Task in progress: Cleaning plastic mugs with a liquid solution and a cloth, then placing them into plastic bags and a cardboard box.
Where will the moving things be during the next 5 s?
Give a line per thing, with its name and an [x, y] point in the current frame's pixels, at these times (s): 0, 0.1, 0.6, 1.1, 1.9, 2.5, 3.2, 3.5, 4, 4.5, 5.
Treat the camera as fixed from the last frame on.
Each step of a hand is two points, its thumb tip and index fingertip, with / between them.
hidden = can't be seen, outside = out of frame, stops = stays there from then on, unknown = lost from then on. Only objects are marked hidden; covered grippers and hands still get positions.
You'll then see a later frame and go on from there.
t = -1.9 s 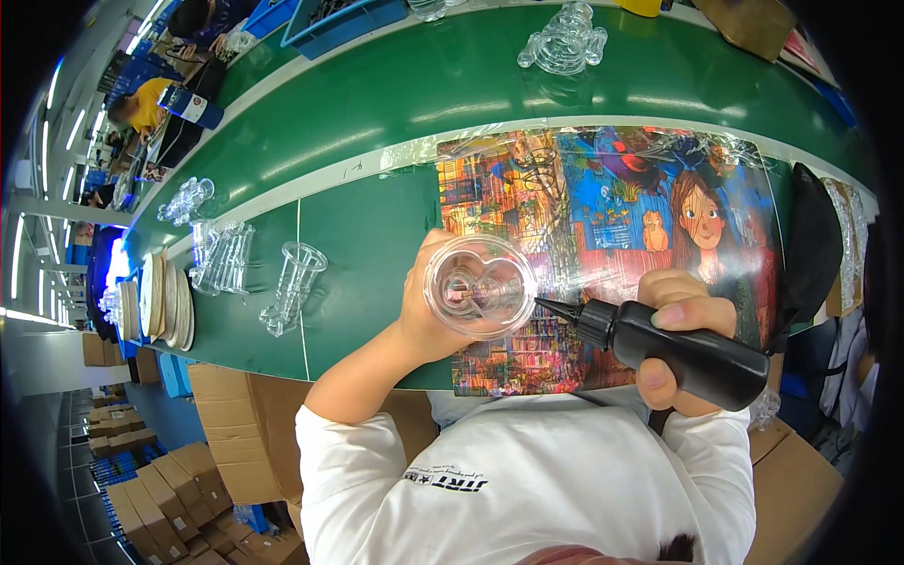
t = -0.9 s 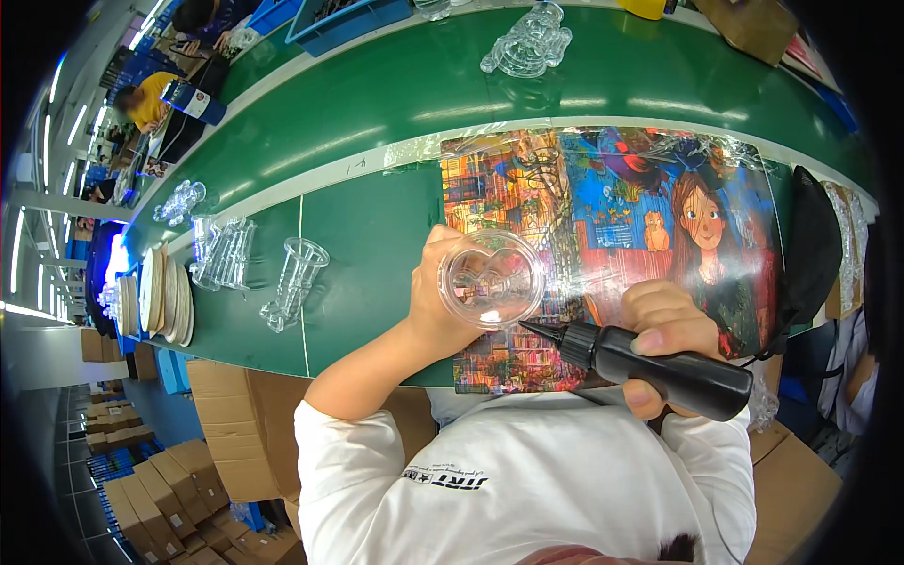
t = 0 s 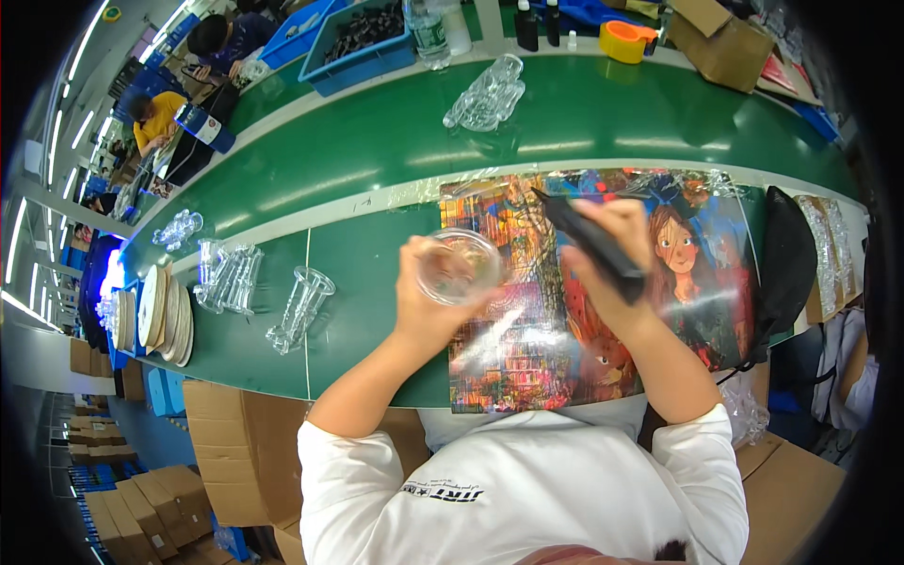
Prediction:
black squeeze bottle: [596, 246] [551, 246] [527, 273] stops
clear plastic figurine legs: [456, 268] [418, 243] [464, 208] [612, 188] [579, 193] [566, 207] [565, 233] [568, 239] [571, 240] [577, 239] [547, 284]
clear plastic figurine body: [486, 96] [486, 96] [486, 96] [486, 96] [459, 108] [497, 20] [586, 18] [597, 43] [599, 49] [611, 57] [638, 118]
left hand: [497, 296]/[447, 249] [470, 269]/[417, 229] [474, 252]/[444, 190] [425, 75]/[415, 72] [420, 116]/[415, 115] [400, 103]/[426, 87] [534, 159]/[503, 82] [549, 175]/[516, 89] [554, 178]/[523, 92] [557, 187]/[529, 97] [413, 233]/[428, 87]
right hand: [574, 257]/[596, 207] [552, 255]/[542, 214] [543, 264]/[533, 211] [559, 227]/[579, 180] [553, 223]/[578, 185] [544, 252]/[564, 206] [542, 259]/[553, 220] [543, 263]/[554, 221] [544, 263]/[553, 221] [548, 265]/[556, 215] [522, 322]/[530, 246]

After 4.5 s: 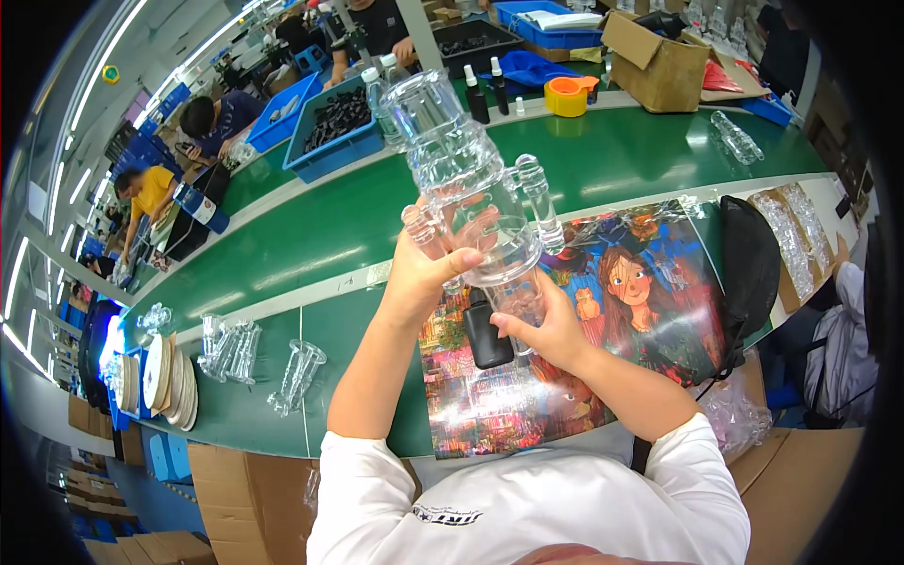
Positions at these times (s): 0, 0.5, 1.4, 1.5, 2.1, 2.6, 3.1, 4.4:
clear plastic figurine legs: [516, 297] [495, 339] [501, 400] [512, 385] [293, 503] [278, 469] [328, 217] [235, 282]
clear plastic figurine body: [459, 177] [426, 240] [366, 362] [382, 354] [463, 291] [468, 308] [425, 157] [361, 211]
left hand: [479, 259]/[462, 185] [362, 307]/[378, 194] [371, 452]/[335, 302] [396, 444]/[355, 298] [427, 424]/[400, 259] [422, 432]/[378, 286] [457, 172]/[431, 122] [401, 299]/[391, 281]
right hand: [498, 322]/[503, 278] [481, 372]/[482, 308] [484, 435]/[469, 390] [491, 422]/[481, 381] [506, 404]/[494, 341] [501, 403]/[487, 332] [505, 329]/[512, 296] unknown

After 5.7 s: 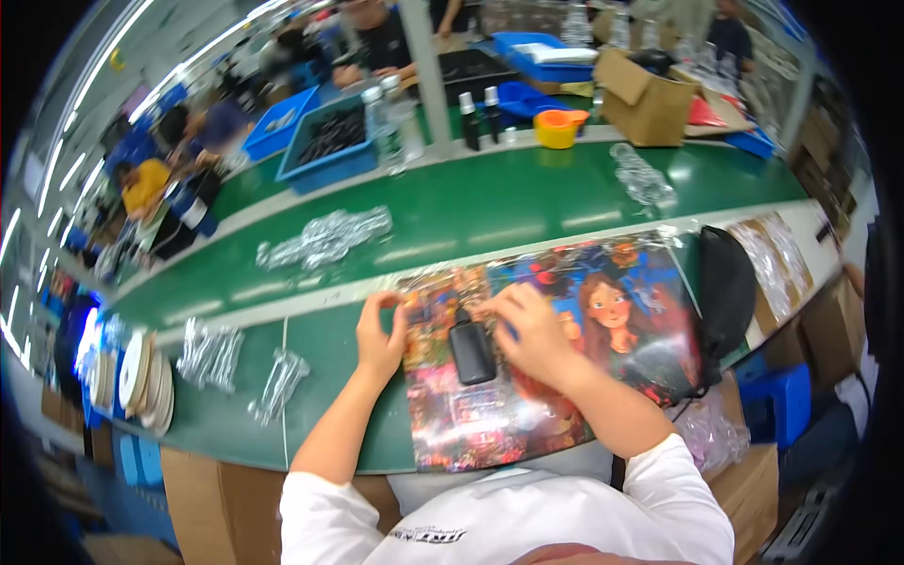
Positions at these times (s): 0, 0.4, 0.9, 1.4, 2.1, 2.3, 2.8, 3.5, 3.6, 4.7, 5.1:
black squeeze bottle: [472, 349] [472, 349] [472, 349] [472, 349] [506, 322] [542, 278] [537, 322] [530, 324] stops
clear plastic figurine legs: [280, 386] [280, 386] [276, 381] [300, 350] [367, 303] [406, 327] [414, 332] stops
left hand: [397, 310]/[392, 300] [389, 310]/[383, 298] [283, 383]/[262, 358] [312, 368]/[284, 330] [387, 325]/[373, 281] [418, 355]/[414, 306] [445, 352]/[420, 309] [443, 351]/[421, 311] unknown
right hand: [498, 327]/[479, 313] [487, 334]/[447, 336] [474, 348]/[445, 351] [475, 349]/[441, 352] [489, 319]/[479, 298] [525, 284]/[531, 256] [512, 334]/[526, 290] [507, 337]/[519, 291] stops

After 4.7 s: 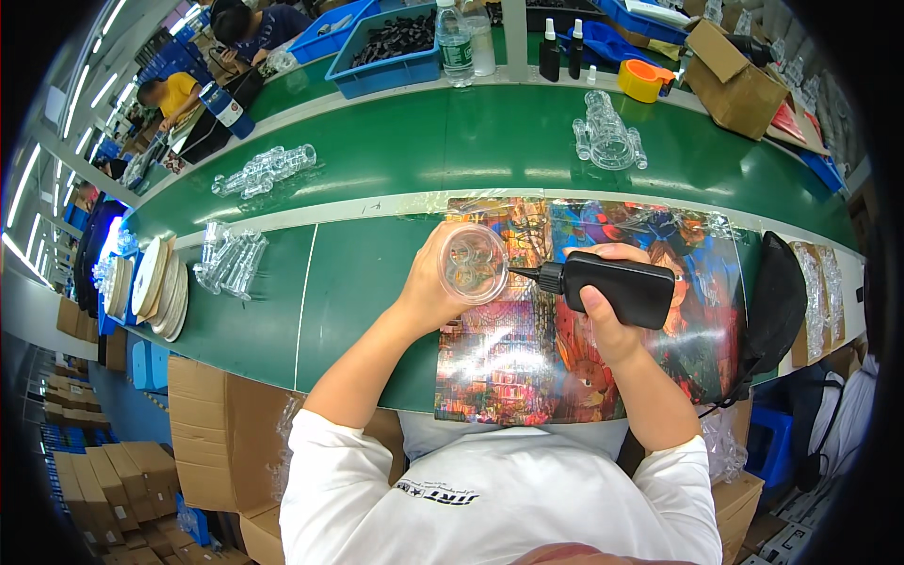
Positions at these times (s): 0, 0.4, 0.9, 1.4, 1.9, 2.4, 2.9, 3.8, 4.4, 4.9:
clear plastic figurine legs: [473, 264] [474, 260] [478, 256] [476, 251] [474, 261] [478, 256] [487, 245] [479, 258] [480, 246] [474, 252]
left hand: [497, 281]/[483, 234] [500, 287]/[480, 228] [483, 292]/[476, 218] [489, 280]/[478, 216] [496, 279]/[479, 237] [497, 285]/[476, 230] [484, 282]/[479, 220] [496, 291]/[484, 217] [490, 277]/[466, 205] [499, 277]/[458, 234]
right hand: [584, 294]/[603, 248] [581, 293]/[604, 249] [585, 287]/[607, 246] [589, 286]/[610, 245] [587, 289]/[608, 248] [589, 288]/[614, 247] [600, 282]/[626, 243] unknown

